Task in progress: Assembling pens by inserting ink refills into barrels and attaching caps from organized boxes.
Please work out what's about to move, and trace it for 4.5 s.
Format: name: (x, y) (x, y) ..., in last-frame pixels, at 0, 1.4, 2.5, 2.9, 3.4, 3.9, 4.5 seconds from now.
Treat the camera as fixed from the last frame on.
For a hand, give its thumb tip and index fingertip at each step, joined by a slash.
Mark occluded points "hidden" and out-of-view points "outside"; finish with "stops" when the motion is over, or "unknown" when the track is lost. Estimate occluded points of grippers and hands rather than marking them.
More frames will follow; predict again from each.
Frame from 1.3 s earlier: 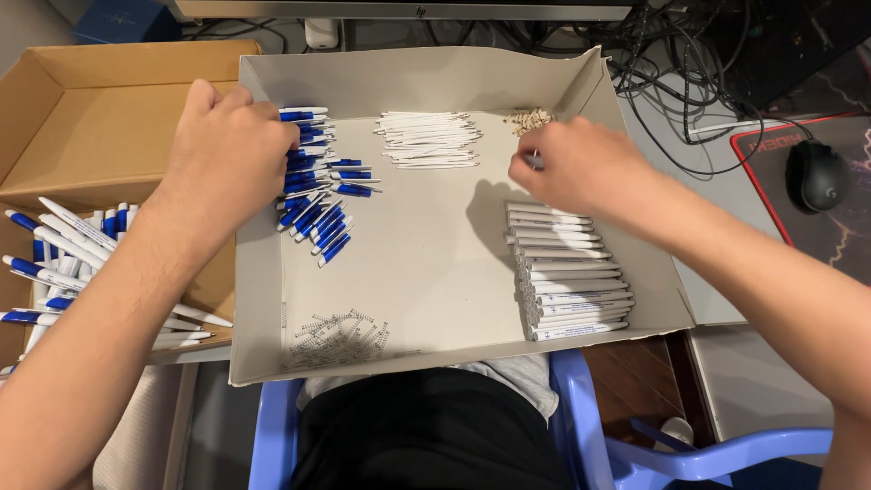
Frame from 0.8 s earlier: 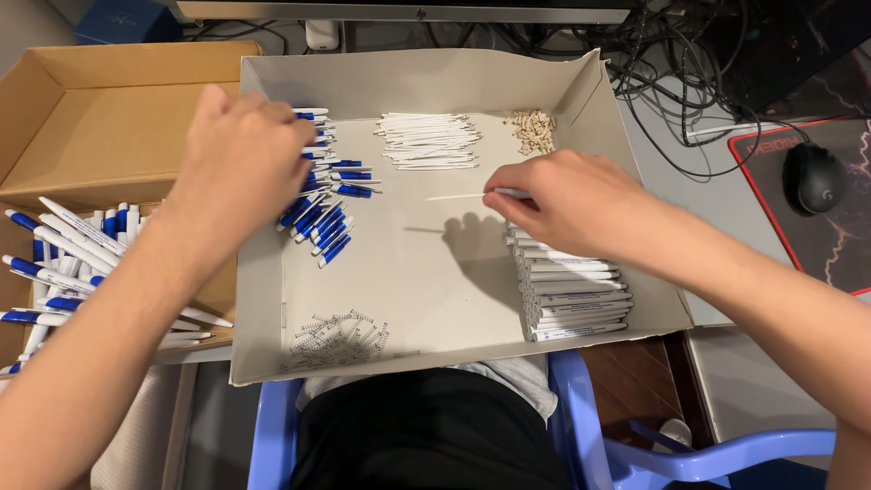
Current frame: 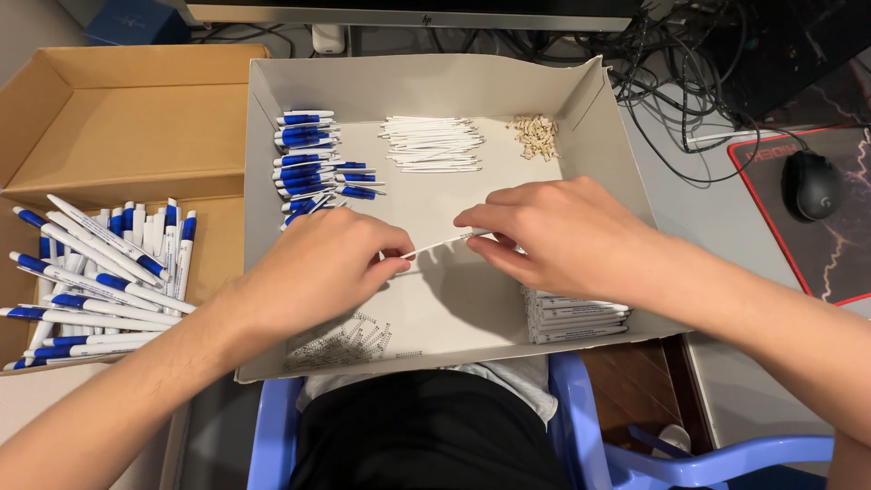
thin white ink refill: (435, 245) (409, 246) (421, 257) (423, 258) (379, 189) hidden hidden
white pen barrel: (485, 233) (539, 223) hidden hidden hidden hidden hidden
small metal spring: hidden (439, 235) (448, 245) (461, 250) (487, 251) (483, 260) (478, 264)
left hand: (401, 260)/(397, 278) (367, 265)/(379, 271) (385, 278)/(394, 278) (381, 270)/(390, 277) (368, 195)/(372, 197) (375, 133)/(393, 143) (437, 174)/(432, 138)
right hand: (475, 245)/(466, 229) (541, 230)/(540, 229) (469, 237)/(477, 269) (469, 243)/(473, 264) (508, 250)/(502, 251) (502, 261)/(502, 263) (499, 262)/(501, 265)

